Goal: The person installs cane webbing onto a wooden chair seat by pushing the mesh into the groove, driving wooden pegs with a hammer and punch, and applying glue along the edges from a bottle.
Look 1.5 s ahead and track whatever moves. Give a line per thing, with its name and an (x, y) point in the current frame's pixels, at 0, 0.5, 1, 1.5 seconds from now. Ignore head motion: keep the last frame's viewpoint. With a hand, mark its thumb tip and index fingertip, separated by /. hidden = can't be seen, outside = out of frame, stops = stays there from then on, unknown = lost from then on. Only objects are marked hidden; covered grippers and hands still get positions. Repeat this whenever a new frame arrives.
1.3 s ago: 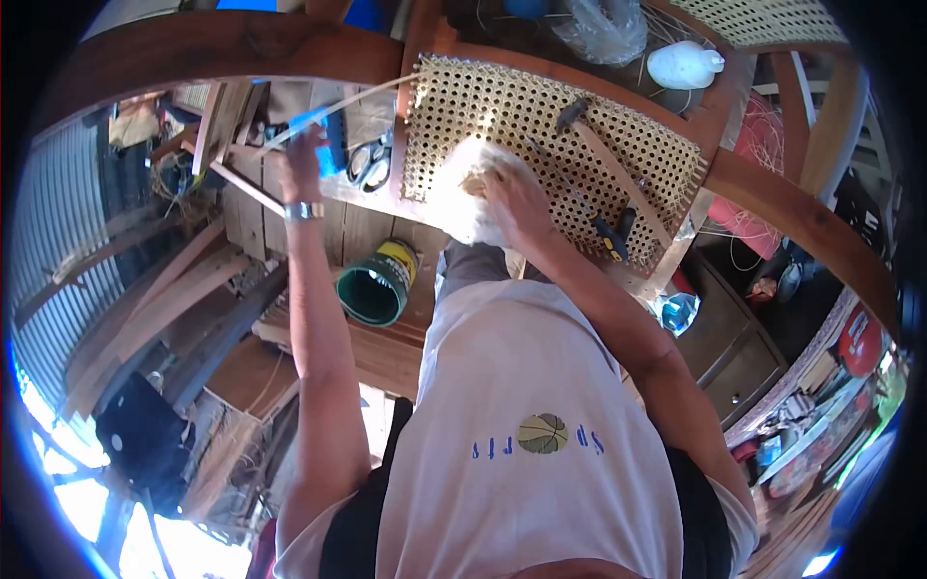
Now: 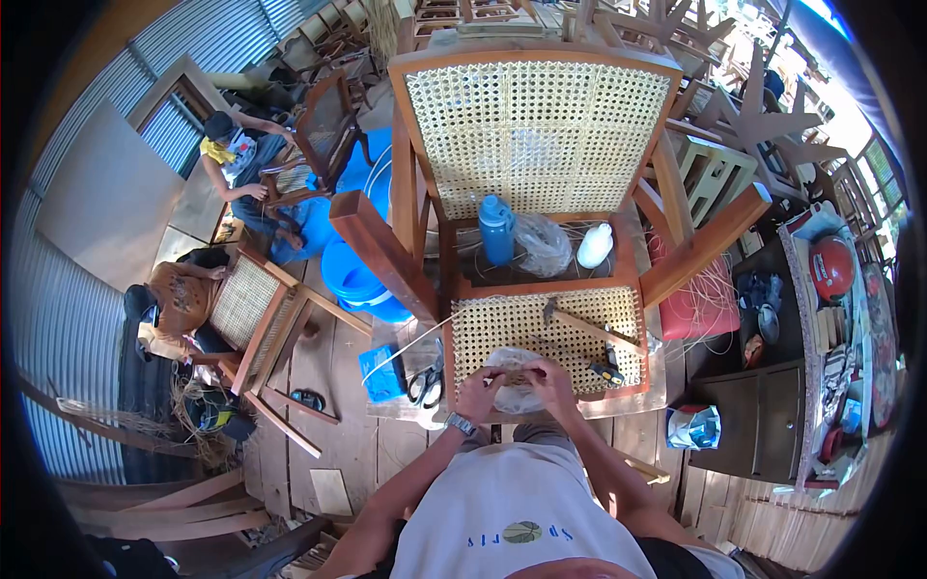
small wooden peg: (514, 376) (519, 370) (505, 382) (489, 394)
left hand: (504, 378)/(502, 374) (516, 368)/(519, 367) (511, 371)/(511, 364) (476, 389)/(481, 390)
right hand: (528, 373)/(526, 365) (527, 371)/(524, 371) (528, 365)/(525, 357) (492, 393)/(493, 392)

